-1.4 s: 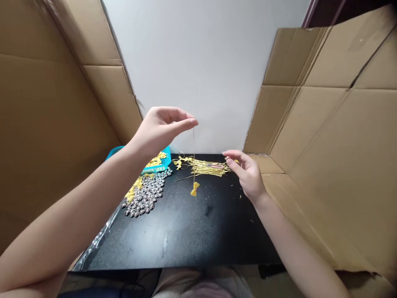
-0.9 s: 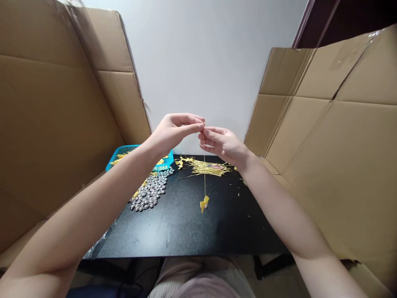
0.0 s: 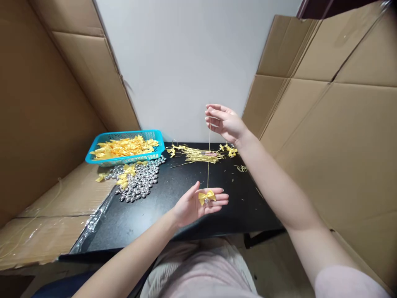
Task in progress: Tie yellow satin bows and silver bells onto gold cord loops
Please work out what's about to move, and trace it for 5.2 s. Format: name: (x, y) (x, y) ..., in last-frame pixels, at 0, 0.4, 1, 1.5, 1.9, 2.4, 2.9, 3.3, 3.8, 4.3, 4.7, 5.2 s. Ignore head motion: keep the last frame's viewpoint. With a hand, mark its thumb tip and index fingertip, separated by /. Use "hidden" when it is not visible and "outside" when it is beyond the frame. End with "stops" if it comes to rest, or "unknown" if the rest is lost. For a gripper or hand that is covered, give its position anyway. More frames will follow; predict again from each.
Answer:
yellow satin bow with silver bell on gold cord: (207, 197) (204, 195) (207, 190) (215, 187) (214, 186) (197, 170) (201, 172) (210, 180) (214, 182) (215, 183) (217, 181) (205, 167)
left hand: (201, 181)/(222, 191) (203, 186)/(222, 189) (206, 184)/(217, 183) (217, 188)/(216, 188) (214, 185)/(212, 187) (199, 170)/(196, 172) (204, 174)/(201, 175) (211, 181)/(210, 183) (215, 183)/(214, 186) (218, 185)/(216, 186) (221, 185)/(220, 182) (208, 172)/(208, 170)
right hand: (206, 107)/(207, 107) (216, 114)/(217, 114) (226, 119)/(226, 117) (240, 110)/(239, 108) (245, 117)/(247, 114) (270, 171)/(272, 169) (275, 176)/(278, 171) (246, 119)/(249, 114) (238, 100)/(242, 97) (235, 93)/(236, 89) (230, 92)/(232, 85) (211, 110)/(214, 108)

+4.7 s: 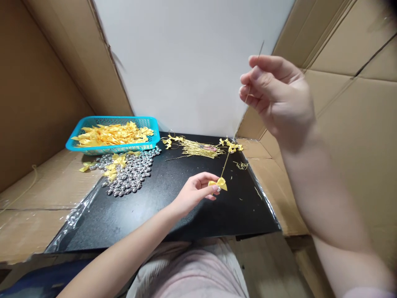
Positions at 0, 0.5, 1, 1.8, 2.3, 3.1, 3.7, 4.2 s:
yellow satin bow with silver bell on gold cord: (218, 184) (204, 165) (203, 166) (206, 173) (199, 169) (200, 173) stops
left hand: (220, 186)/(219, 182) (207, 169)/(206, 166) (205, 172)/(206, 170) (208, 181)/(210, 178) (202, 177)/(203, 174) (202, 175)/(195, 176) stops
right hand: (247, 73)/(252, 63) (216, 97)/(220, 96) (214, 102)/(217, 100) (203, 104)/(206, 102) (219, 130)/(221, 126) (202, 179)/(206, 178) (202, 177)/(209, 178) (202, 176)/(210, 177)

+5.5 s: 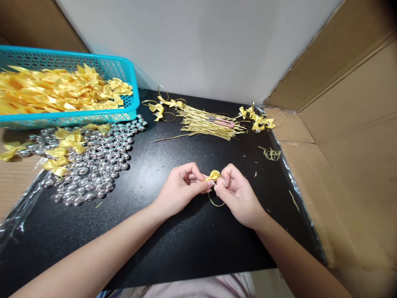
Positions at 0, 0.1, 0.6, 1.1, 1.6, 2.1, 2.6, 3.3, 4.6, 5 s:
left hand: (217, 183)/(201, 183) (217, 184)/(201, 184) (217, 183)/(202, 185) (216, 184)/(201, 185) (217, 183)/(201, 185) (216, 185)/(202, 187) (210, 184)/(205, 191) stops

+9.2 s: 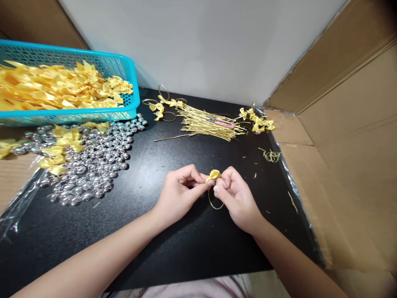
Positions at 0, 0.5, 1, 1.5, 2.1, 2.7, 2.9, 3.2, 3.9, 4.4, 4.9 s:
yellow satin bow with silver bell on gold cord: (214, 175) (214, 176) (213, 176) (213, 176) (215, 177) (213, 177) (214, 179) (215, 180) (217, 184) stops
left hand: (213, 183)/(203, 188) (213, 185)/(204, 191) (214, 184)/(204, 190) (216, 184)/(202, 188) (217, 184)/(201, 185) (218, 185)/(201, 187) (218, 186)/(201, 188) (219, 188)/(201, 189) stops
right hand: (214, 185)/(227, 189) (214, 185)/(227, 189) (215, 185)/(226, 189) (213, 186)/(224, 186) (217, 183)/(218, 186) (221, 185)/(214, 185) (222, 182)/(220, 184) (221, 179)/(221, 182) (222, 179)/(222, 183) (221, 183)/(218, 186) (220, 184)/(218, 187)

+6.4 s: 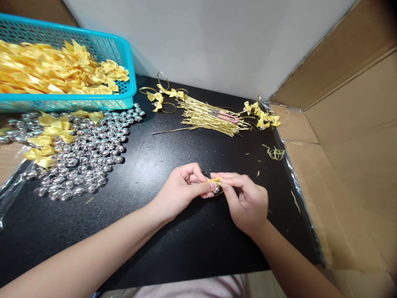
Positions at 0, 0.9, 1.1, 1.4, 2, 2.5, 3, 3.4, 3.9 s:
yellow satin bow with silver bell on gold cord: (215, 182) (215, 182) (214, 182) (214, 182) (216, 180) (216, 180) (222, 188) (204, 161) (212, 174)
left hand: (222, 186)/(203, 186) (222, 186)/(203, 186) (222, 188)/(203, 186) (220, 188)/(204, 187) (215, 187)/(205, 194) (209, 187)/(205, 198) (214, 197)/(212, 208) (205, 168)/(190, 174) (205, 179)/(199, 188)
right hand: (222, 182)/(217, 186) (222, 182)/(215, 185) (222, 183)/(214, 184) (220, 185)/(211, 185) (214, 192)/(214, 183) (213, 201)/(225, 186) (213, 193)/(224, 180) (213, 193)/(213, 192) (243, 161)/(230, 164)

